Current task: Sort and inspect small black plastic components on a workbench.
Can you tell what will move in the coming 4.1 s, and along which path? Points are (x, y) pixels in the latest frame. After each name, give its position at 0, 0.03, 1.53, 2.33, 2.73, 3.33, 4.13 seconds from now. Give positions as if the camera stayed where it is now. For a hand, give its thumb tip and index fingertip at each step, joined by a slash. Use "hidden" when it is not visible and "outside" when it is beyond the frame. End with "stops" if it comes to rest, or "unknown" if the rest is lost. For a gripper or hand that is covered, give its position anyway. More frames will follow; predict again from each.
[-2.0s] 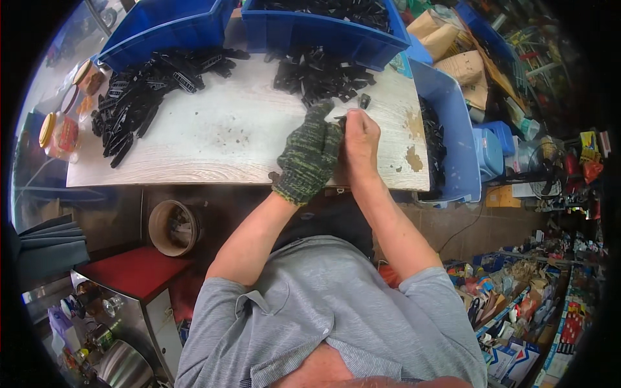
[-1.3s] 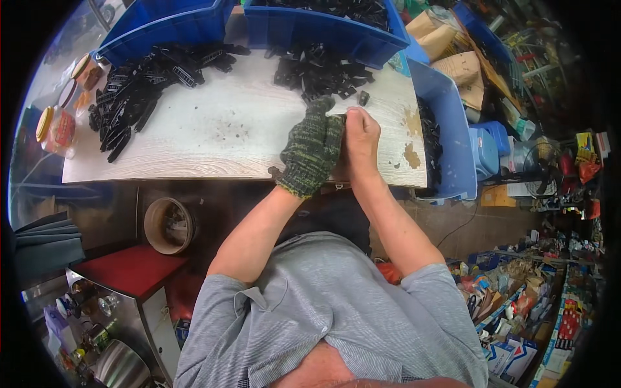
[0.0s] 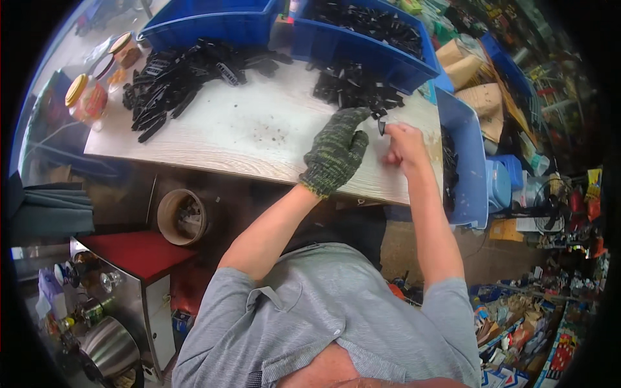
small black plastic clip: (381, 127) (377, 128) (355, 132) (355, 131) (362, 132) stops
long black plastic piece: hidden hidden (228, 84) (236, 101) hidden hidden (352, 144)
left hand: (359, 132)/(359, 112) (361, 133)/(361, 113) (230, 103)/(221, 102) (235, 99)/(225, 103) (273, 123)/(270, 110) (289, 132)/(289, 119) (340, 146)/(342, 135)
right hand: (386, 122)/(385, 130) (383, 124)/(382, 132) (362, 122)/(355, 135) (364, 123)/(356, 134) (371, 124)/(361, 136) stops

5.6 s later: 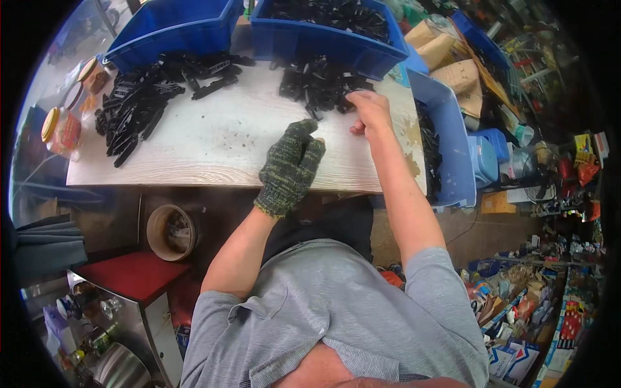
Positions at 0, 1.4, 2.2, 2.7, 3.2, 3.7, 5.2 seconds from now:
long black plastic piece: (213, 87) (218, 85) (240, 112) (261, 135) (268, 135) (323, 135) (327, 136)
left hand: (317, 142)/(311, 124) (211, 92)/(204, 93) (228, 102)/(217, 103) (248, 124)/(245, 113) (255, 143)/(254, 129) (306, 134)/(306, 125) (312, 126)/(310, 118)
right hand: (348, 94)/(349, 95) (335, 110)/(329, 124) (333, 111)/(326, 124) (330, 113)/(323, 125) (330, 114)/(323, 128) (339, 115)/(329, 127) (345, 118)/(336, 132)

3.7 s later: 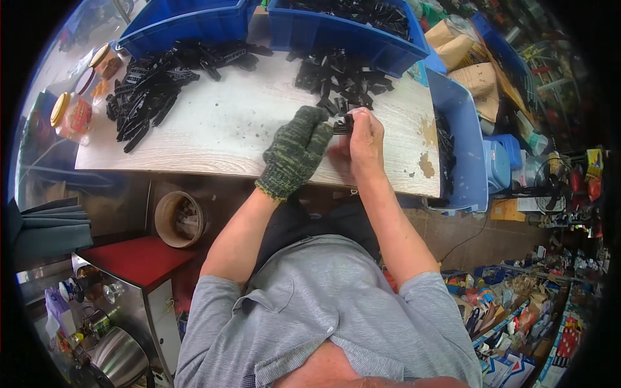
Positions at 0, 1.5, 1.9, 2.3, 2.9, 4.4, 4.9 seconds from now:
small black plastic clip: (348, 118) (349, 124) (352, 123) (377, 117) hidden hidden hidden
long black plastic piece: (339, 129) (343, 129) (350, 129) (365, 117) hidden hidden hidden
left hand: (322, 127)/(322, 117) (328, 119)/(326, 110) (341, 122)/(337, 110) (322, 128)/(319, 112) (322, 137)/(315, 118) (330, 118)/(331, 102) (235, 88)/(244, 73)
right hand: (356, 109)/(346, 121) (362, 113)/(352, 126) (361, 117)/(353, 130) (387, 112)/(379, 119) (367, 105)/(371, 110) (347, 104)/(340, 125) (354, 108)/(348, 132)

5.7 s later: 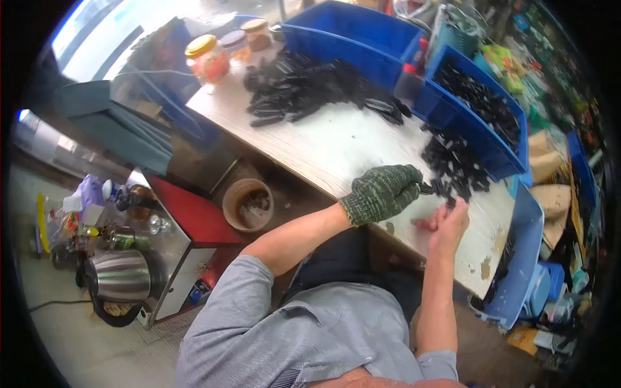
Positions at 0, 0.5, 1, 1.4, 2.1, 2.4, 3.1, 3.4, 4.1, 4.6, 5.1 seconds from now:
small black plastic clip: (450, 203) (437, 197) (439, 197) (441, 203) hidden hidden hidden hidden hidden hidden hidden
long black plastic piece: (425, 189) (432, 202) (429, 199) (437, 204) hidden hidden hidden hidden hidden hidden hidden
small black plastic clip: hidden hidden hidden hidden hidden (459, 196) (453, 192) (449, 193) (438, 197) (440, 201) (440, 203)
long black plastic piece: (380, 107) (380, 107) (380, 107) (380, 107) (380, 107) (380, 107) (380, 107) (380, 107) (380, 107) (382, 116) (384, 126)
left hand: (409, 187)/(412, 176) (427, 196)/(431, 187) (421, 188)/(425, 173) (432, 198)/(435, 182) (434, 204)/(438, 187) (437, 205)/(441, 189) (434, 208)/(439, 191) (439, 209)/(441, 189) (427, 202)/(427, 192) (374, 111)/(382, 98) (376, 127)/(383, 116)
right hand: (458, 193)/(444, 204) (448, 192)/(437, 197) (448, 193)/(440, 204) (454, 197)/(445, 208) (458, 192)/(460, 203) (458, 193)/(460, 202) (454, 191)/(459, 196) (455, 191)/(456, 198) (442, 189)/(433, 199) (448, 195)/(439, 207) (450, 196)/(441, 208)

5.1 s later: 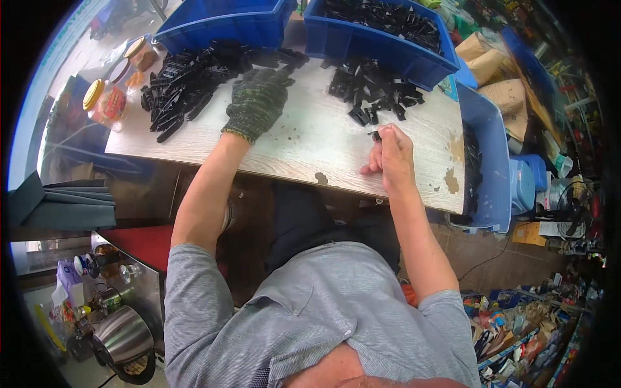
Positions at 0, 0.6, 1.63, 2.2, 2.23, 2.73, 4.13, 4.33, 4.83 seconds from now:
small black plastic clip: (375, 136) (378, 136) (383, 137) (384, 133) (383, 133) (382, 139) (378, 142) (377, 140) (427, 132)
long black plastic piece: (286, 82) (273, 77) (285, 102) (378, 145) (378, 145) (380, 146) (367, 151) (368, 147) (419, 137)
left hand: (281, 87)/(285, 73) (267, 83)/(263, 79) (278, 104)/(273, 93) (365, 140)/(366, 135) (366, 140)/(367, 134) (370, 136)/(369, 124) (355, 138)/(353, 132) (353, 137)/(352, 130) (376, 147)/(372, 131)
right hand: (383, 125)/(378, 141) (386, 127)/(377, 138) (393, 127)/(380, 138) (400, 127)/(383, 130) (398, 128)/(382, 132) (392, 133)/(386, 147) (388, 132)/(381, 149) (386, 132)/(379, 149) (390, 136)/(386, 151)

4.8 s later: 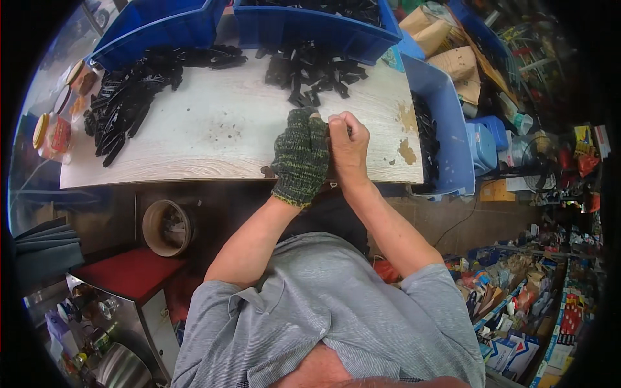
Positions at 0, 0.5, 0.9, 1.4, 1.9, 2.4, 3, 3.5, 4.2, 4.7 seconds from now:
small black plastic clip: (373, 106) (415, 96) hidden hidden hidden hidden hidden hidden hidden hidden
long black plastic piece: (365, 112) (406, 100) hidden hidden hidden hidden hidden hidden hidden hidden
small black plastic clip: hidden (297, 101) (296, 100) (302, 107) (317, 102) hidden hidden (314, 102) (304, 98) hidden
left hand: (320, 130)/(314, 114) (266, 105)/(261, 91) (269, 105)/(264, 91) (275, 106)/(272, 93) (305, 95)/(301, 83) (313, 99)/(309, 86) (313, 93)/(308, 82) (311, 105)/(311, 87) (295, 93)/(294, 94) (255, 73)/(254, 59)
right hand: (333, 116)/(331, 132) (417, 91)/(409, 94) (303, 97)/(310, 95) (297, 103)/(309, 104) (312, 94)/(318, 100) (315, 90)/(320, 94) (318, 92)/(317, 96) (316, 94)/(313, 97) (301, 96)/(306, 97) (317, 92)/(311, 98)

